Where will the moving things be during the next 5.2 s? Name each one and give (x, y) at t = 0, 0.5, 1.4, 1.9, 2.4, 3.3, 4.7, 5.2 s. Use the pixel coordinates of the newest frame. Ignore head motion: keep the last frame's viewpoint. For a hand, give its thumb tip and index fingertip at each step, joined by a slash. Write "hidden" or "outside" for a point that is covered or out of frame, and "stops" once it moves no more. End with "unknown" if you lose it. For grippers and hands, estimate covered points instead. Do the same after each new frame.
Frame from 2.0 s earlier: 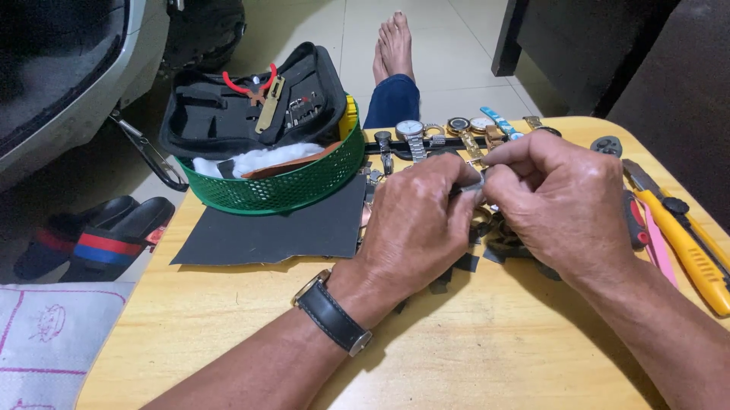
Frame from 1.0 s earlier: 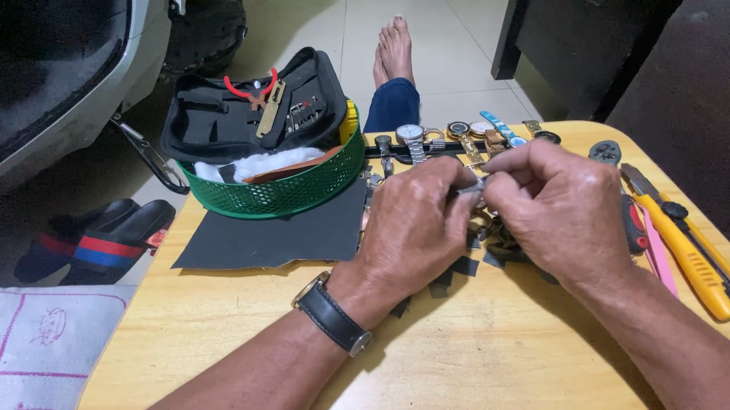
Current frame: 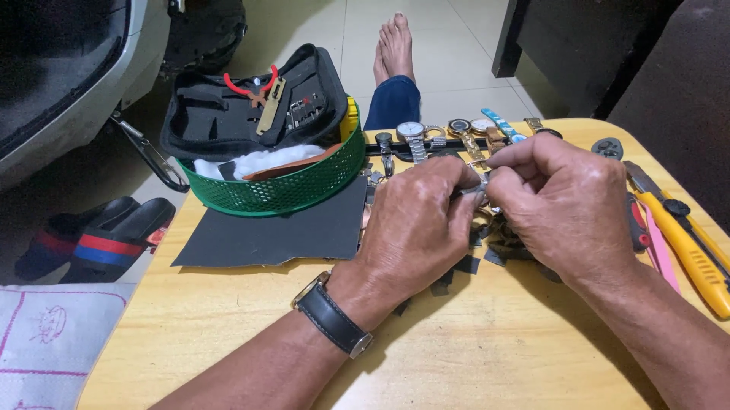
silver metal watch case: (471, 188) (464, 176) (464, 177) (458, 179) (459, 179) (459, 185) (470, 200) (468, 199)
left hand: (469, 199)/(471, 190) (458, 186)/(458, 181) (464, 177)/(473, 156) (465, 178)/(469, 167) (475, 181)/(476, 172) (464, 194)/(467, 188) (465, 213)/(474, 195) (464, 213)/(473, 201)
right hand: (504, 172)/(502, 161) (512, 171)/(502, 163) (499, 182)/(504, 142) (488, 185)/(484, 176) (505, 158)/(487, 160) (490, 176)/(493, 162) (499, 182)/(502, 154) (499, 183)/(501, 154)

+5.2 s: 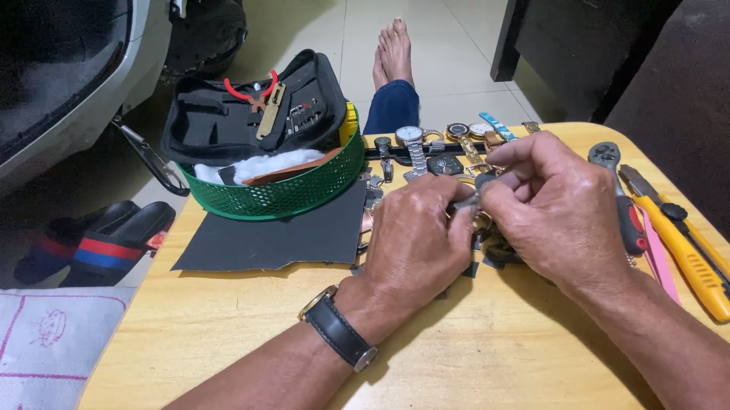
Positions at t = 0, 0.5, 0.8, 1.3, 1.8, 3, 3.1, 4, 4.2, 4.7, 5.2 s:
silver metal watch case: (465, 202) (465, 193) (433, 179) (443, 184) (446, 182) (464, 195) (465, 194) (464, 191) (466, 190) (457, 186) (454, 180)
small dark sandpaper piece: (484, 182) (492, 164) (496, 155) (491, 161) (470, 175) (479, 178) (479, 177) (481, 178) (480, 178) (482, 172) (484, 168)
left hand: (461, 216)/(470, 203) (461, 203)/(463, 201) (448, 183)/(444, 154) (456, 179)/(473, 160) (458, 179)/(464, 179) (472, 206)/(475, 194) (473, 207)/(476, 194) (465, 202)/(464, 167) (464, 204)/(465, 160) (463, 193)/(461, 163) (464, 188)/(467, 185)
right hand: (497, 186)/(499, 157) (504, 172)/(510, 135) (504, 174)/(506, 137) (502, 175)/(499, 168) (482, 190)/(474, 177) (493, 179)/(492, 165) (494, 179)/(492, 164) (494, 177)/(495, 169) (491, 181)/(489, 167) (487, 178)/(471, 185) (500, 173)/(473, 161)

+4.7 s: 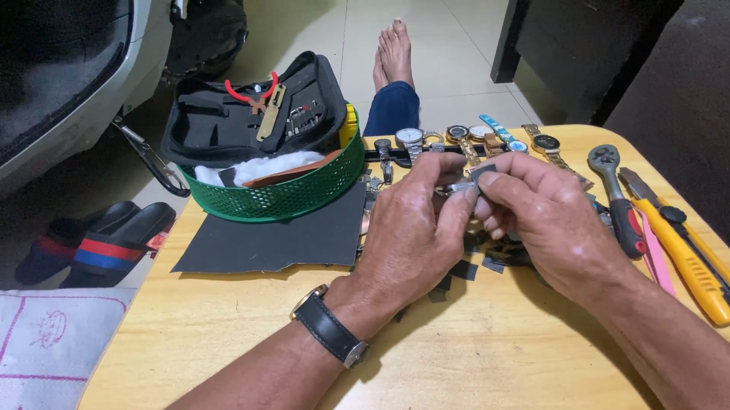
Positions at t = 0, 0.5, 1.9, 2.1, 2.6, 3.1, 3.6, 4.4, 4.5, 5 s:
silver metal watch case: (457, 188) (455, 182) (462, 185) (467, 186) (465, 185) (468, 189) stops
left hand: (463, 195)/(462, 165) (465, 190)/(468, 187) (460, 184)/(465, 190) (466, 189)/(468, 195) (461, 186)/(466, 193) (459, 188)/(466, 198) (465, 190)/(467, 200) (463, 191)/(464, 196) stops
right hand: (488, 180)/(471, 187) (500, 175)/(473, 163) (481, 180)/(467, 175) (492, 174)/(474, 177) (483, 180)/(467, 177) (490, 180)/(479, 169) (491, 177)/(482, 167) (489, 181)/(481, 174) (486, 185)/(478, 178) (486, 187)/(478, 182)

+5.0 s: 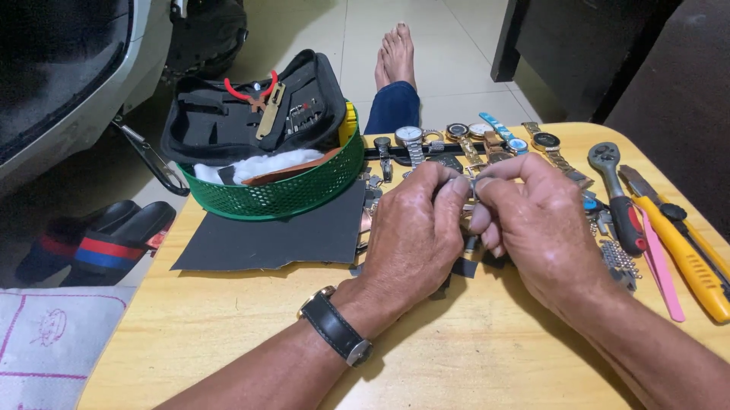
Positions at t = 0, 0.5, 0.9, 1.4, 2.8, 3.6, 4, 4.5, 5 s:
small dark sandpaper piece: (478, 183) (478, 185) (482, 181) (477, 183) (482, 176) (480, 174) (496, 163) (477, 171) (477, 172)
left hand: (460, 186)/(460, 193) (461, 187)/(462, 193) (465, 192)/(466, 201) (461, 189)/(462, 195) (469, 191)/(461, 157) (472, 200)/(472, 166) (472, 198)/(479, 177) (484, 203)/(476, 208) (475, 207)/(473, 201)
right hand: (485, 186)/(477, 181) (486, 189)/(479, 181) (490, 183)/(484, 173) (486, 187)/(479, 177) (493, 168)/(483, 161) (493, 173)/(477, 171) (514, 158)/(498, 158) (489, 172)/(477, 166) (490, 173)/(473, 166)

